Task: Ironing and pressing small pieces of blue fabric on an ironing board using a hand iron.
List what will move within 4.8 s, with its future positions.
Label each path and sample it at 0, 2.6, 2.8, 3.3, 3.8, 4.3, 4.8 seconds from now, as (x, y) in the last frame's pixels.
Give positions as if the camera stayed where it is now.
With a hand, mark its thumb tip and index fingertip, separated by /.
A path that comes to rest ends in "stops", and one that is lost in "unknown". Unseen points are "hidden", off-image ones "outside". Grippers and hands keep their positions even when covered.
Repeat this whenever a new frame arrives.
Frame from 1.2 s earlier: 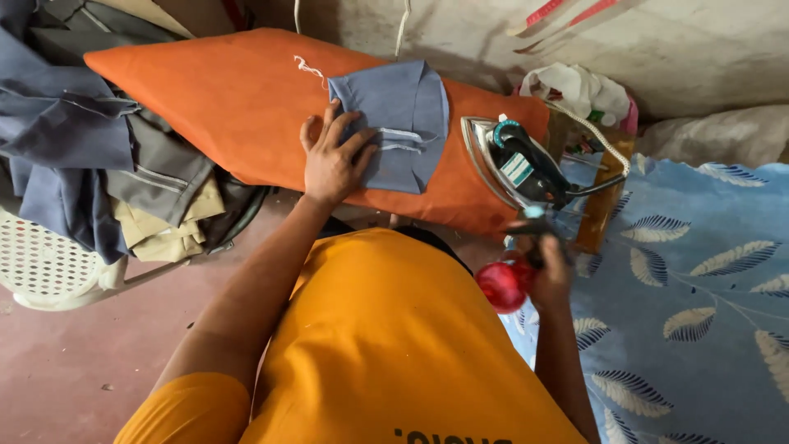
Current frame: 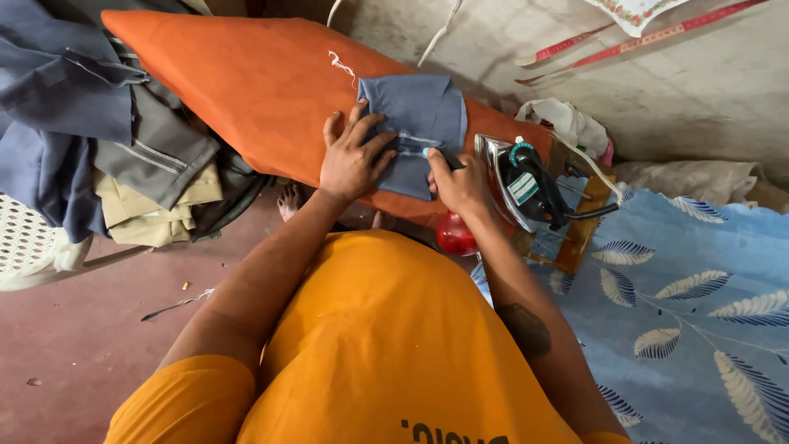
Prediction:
black and teal clothes iron: (523, 183) (534, 210) (514, 189) (472, 158) (452, 150) (413, 143) (373, 139)
red spray bottle: (454, 220) (539, 267) (539, 267) (539, 267) (539, 267) (539, 267) hidden
left hand: (396, 148)/(394, 135) (318, 396)/(322, 392) (337, 395)/(341, 397) (330, 370)/(322, 366) (331, 376)/(327, 376) (338, 369)/(332, 369) (340, 360)/(332, 359)
right hand: (429, 153)/(430, 183) (540, 191)/(545, 201) (527, 180)/(538, 190) (477, 158)/(501, 155) (458, 156)/(476, 151) (417, 147)/(435, 141) (368, 140)/(373, 131)

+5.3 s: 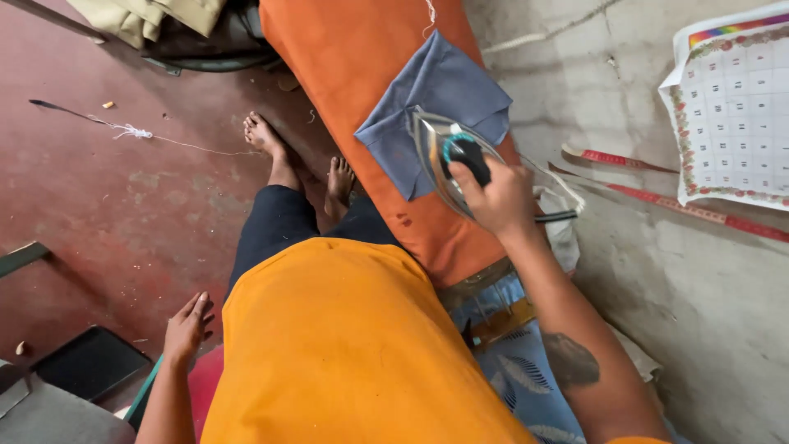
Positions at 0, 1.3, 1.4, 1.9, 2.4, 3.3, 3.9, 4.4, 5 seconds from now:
black and teal clothes iron: (459, 163) (464, 171) (469, 178) (417, 126) (366, 87) (405, 120) (472, 199) (477, 203) (461, 204)
left hand: (205, 295)/(200, 294) (210, 288)/(205, 288) (211, 288)/(206, 288) (191, 263)/(187, 259) (208, 277)/(204, 271) (196, 259)/(190, 259) (211, 275)/(205, 274) (198, 257)/(192, 254) (205, 270)/(198, 269)
right hand: (457, 170)/(469, 178) (458, 167)/(485, 196) (463, 171)/(490, 202) (414, 119)/(429, 139) (354, 52)/(363, 47) (397, 94)/(428, 126) (474, 191)/(488, 223) (479, 200)/(496, 230) (467, 191)/(469, 215)

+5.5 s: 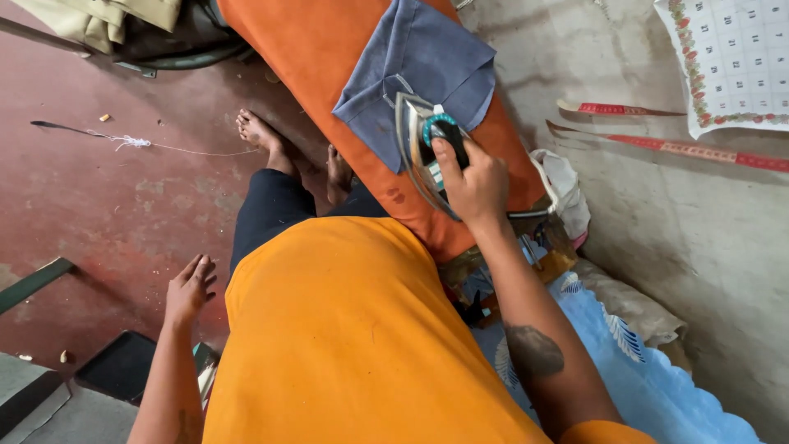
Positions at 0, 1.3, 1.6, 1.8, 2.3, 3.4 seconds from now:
black and teal clothes iron: (434, 153) (402, 97) (373, 54) (374, 64) (443, 142) (448, 146)
left hand: (205, 256)/(201, 255) (224, 269)/(221, 270) (202, 241)/(198, 242) (209, 248)/(204, 247) (216, 267)/(212, 269) (200, 267)/(199, 266)
right hand: (434, 136)/(450, 172) (399, 71)/(426, 105) (362, 9)/(398, 52) (360, 22)/(396, 62) (442, 130)/(470, 158) (457, 119)/(459, 151)

